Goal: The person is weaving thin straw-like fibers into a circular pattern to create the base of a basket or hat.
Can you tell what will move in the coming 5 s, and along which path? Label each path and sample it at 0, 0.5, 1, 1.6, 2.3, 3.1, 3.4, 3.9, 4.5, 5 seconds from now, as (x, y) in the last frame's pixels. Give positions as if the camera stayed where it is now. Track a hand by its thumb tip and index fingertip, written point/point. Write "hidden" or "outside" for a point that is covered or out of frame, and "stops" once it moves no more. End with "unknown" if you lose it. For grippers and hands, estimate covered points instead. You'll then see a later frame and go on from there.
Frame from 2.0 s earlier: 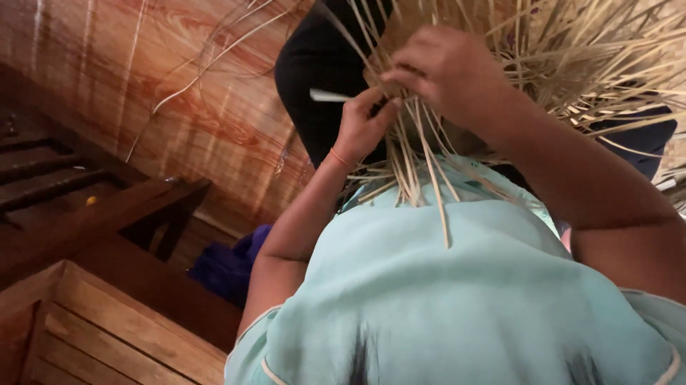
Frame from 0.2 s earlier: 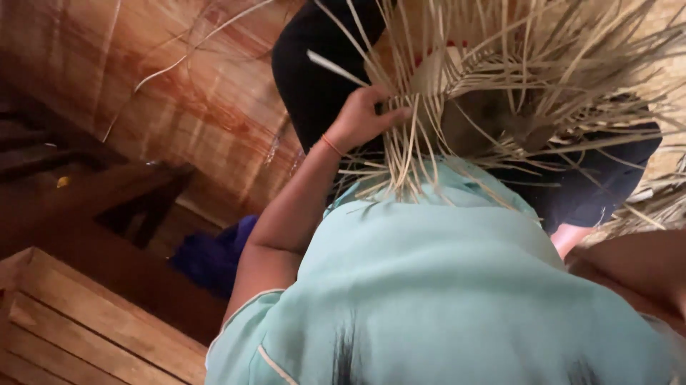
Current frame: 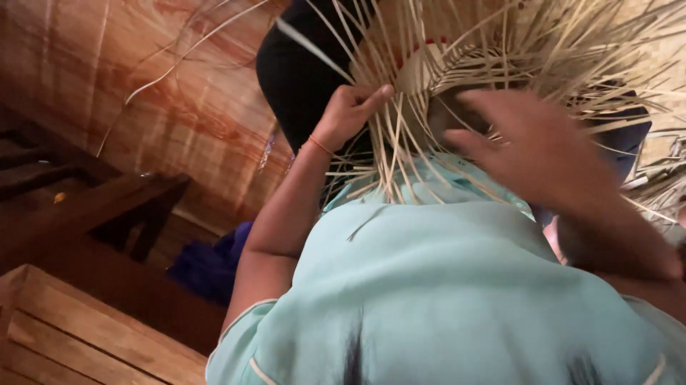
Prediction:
round straw weaving with loose strands: (456, 91) (456, 82) (466, 45) (468, 38) (461, 35) (456, 52) (457, 50) (457, 41) (455, 47) (450, 41)
dark round weight with knobbed handle: (461, 115) (474, 108) (496, 53) (467, 66) stops
left hand: (388, 89)/(366, 122) (400, 93)/(388, 107) (420, 55)/(408, 74) (398, 50)/(390, 87) (441, 119)/(443, 79) (435, 130)/(417, 114) (439, 134)/(422, 109) (443, 127)/(431, 103) (439, 133)/(428, 108) (428, 94)/(436, 85)
right hand: (449, 135)/(462, 98) (496, 126)/(510, 120) (519, 66)/(520, 54) (447, 97)/(455, 61) (447, 142)/(446, 136) (454, 18)/(456, 15) outside (447, 47)/(439, 39) (432, 31)/(439, 25) (499, 37)/(494, 29)

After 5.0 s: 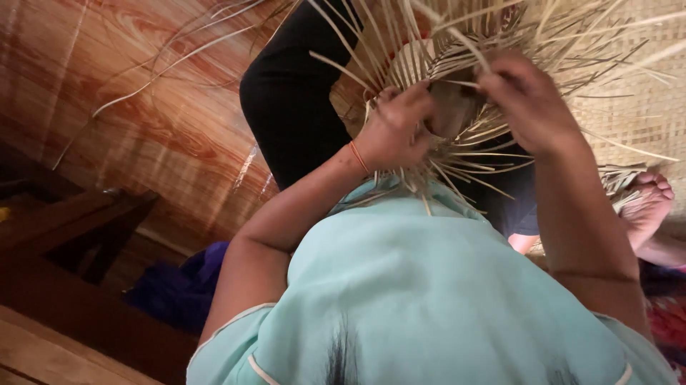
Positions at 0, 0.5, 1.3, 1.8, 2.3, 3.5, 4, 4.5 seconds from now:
left hand: (421, 129)/(429, 122) (421, 102)/(404, 108) (425, 124)/(430, 112) (433, 123)/(437, 117) (406, 104)/(408, 110) (370, 98)/(362, 103) (372, 104)/(365, 110) (375, 100)/(379, 107)
right hand: (486, 84)/(481, 77) (423, 199)/(415, 204) (432, 88)/(431, 77) (430, 76)/(428, 68) (426, 74)/(427, 64) (420, 126)/(438, 70) (400, 111)/(388, 106) (392, 106)/(384, 94)

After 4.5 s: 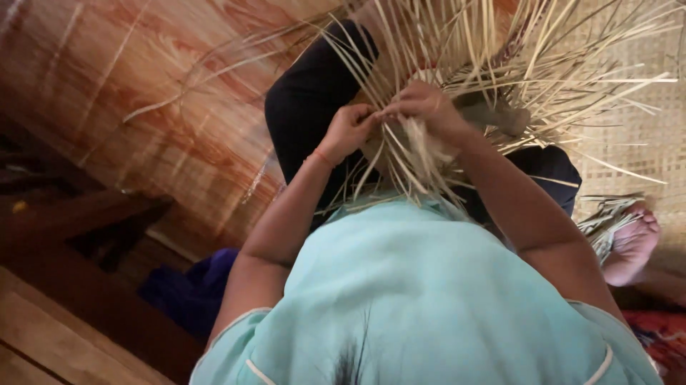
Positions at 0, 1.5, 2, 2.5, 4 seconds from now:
round straw weaving with loose strands: (445, 102) (435, 93) (430, 94) (425, 94) (433, 97)
left hand: (377, 115)/(380, 122) (384, 106)/(391, 104) (384, 107)/(389, 103) (384, 98)/(387, 112) (392, 104)/(389, 114)
right hand: (394, 120)/(387, 109) (403, 112)/(388, 108) (390, 104)/(386, 100) (385, 119)/(379, 114) (400, 96)/(402, 89)

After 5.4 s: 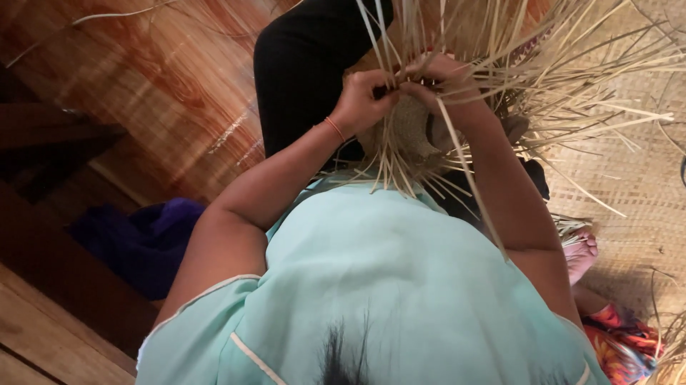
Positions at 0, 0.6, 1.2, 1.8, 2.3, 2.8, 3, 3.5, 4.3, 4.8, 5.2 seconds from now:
left hand: (395, 96)/(396, 89) (400, 89)/(400, 92) (391, 92)/(402, 83) (399, 89)/(402, 81) (407, 81)/(406, 81) (405, 89)/(404, 74) (402, 86)/(403, 72) (407, 83)/(408, 82) (411, 84)/(418, 73) (411, 87)/(412, 76) (418, 81)/(416, 87)
right hand: (403, 89)/(402, 75) (413, 104)/(407, 96) (405, 86)/(409, 75) (414, 57)/(412, 55) (421, 107)/(414, 94) (415, 51)/(437, 53) (412, 53)/(418, 44) (405, 95)/(424, 82) (410, 66)/(421, 63) (417, 81)/(424, 75) (423, 107)/(421, 99)

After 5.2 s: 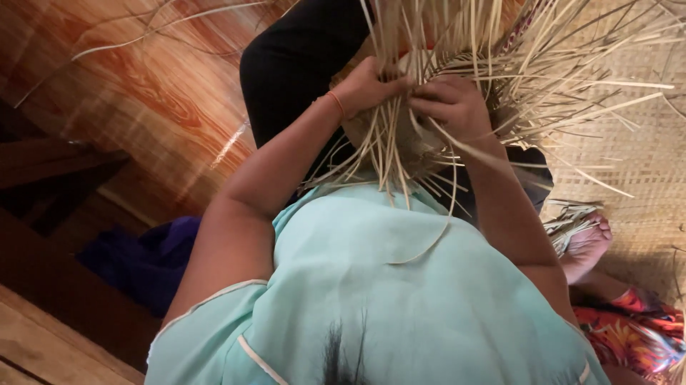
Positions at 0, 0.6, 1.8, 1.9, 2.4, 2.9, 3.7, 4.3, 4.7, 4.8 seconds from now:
left hand: (408, 86)/(407, 92) (403, 96)/(404, 83) (410, 92)/(409, 76) (411, 90)/(415, 76) (411, 89)/(407, 88) (409, 89)/(405, 84) (414, 80)/(400, 86) (418, 87)/(412, 82) (416, 89)/(417, 81) (417, 90)/(420, 81)
right hand: (415, 111)/(412, 103) (416, 57)/(422, 44) (423, 78)/(425, 58) (429, 89)/(423, 74) (425, 114)/(423, 104) (429, 60)/(435, 44) (426, 100)/(428, 91) (436, 92)/(439, 90) (442, 91)/(448, 82) (442, 87)/(447, 78)

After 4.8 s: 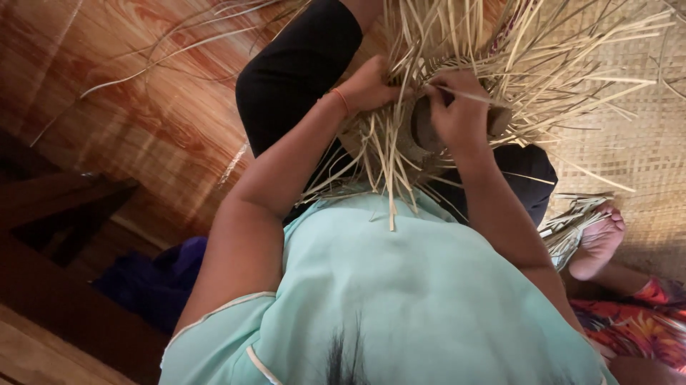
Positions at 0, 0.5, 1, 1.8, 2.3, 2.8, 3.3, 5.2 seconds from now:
round straw weaving with loose strands: (433, 86) (432, 87) (430, 87) (433, 86) (430, 89) (430, 91) (429, 99) (431, 107)
left hand: (407, 94)/(409, 85) (407, 96)/(402, 98) (411, 93)/(408, 91) (406, 91)/(401, 91) (406, 88)/(391, 86) (394, 53)/(389, 68) (356, 39)/(354, 41) (405, 174)/(437, 142)
right hand: (430, 90)/(434, 81) (425, 86)/(425, 77) (423, 82)/(425, 73) (424, 82)/(428, 75) (404, 129)/(416, 102) (386, 186)/(361, 159) (397, 192)/(374, 179) unknown

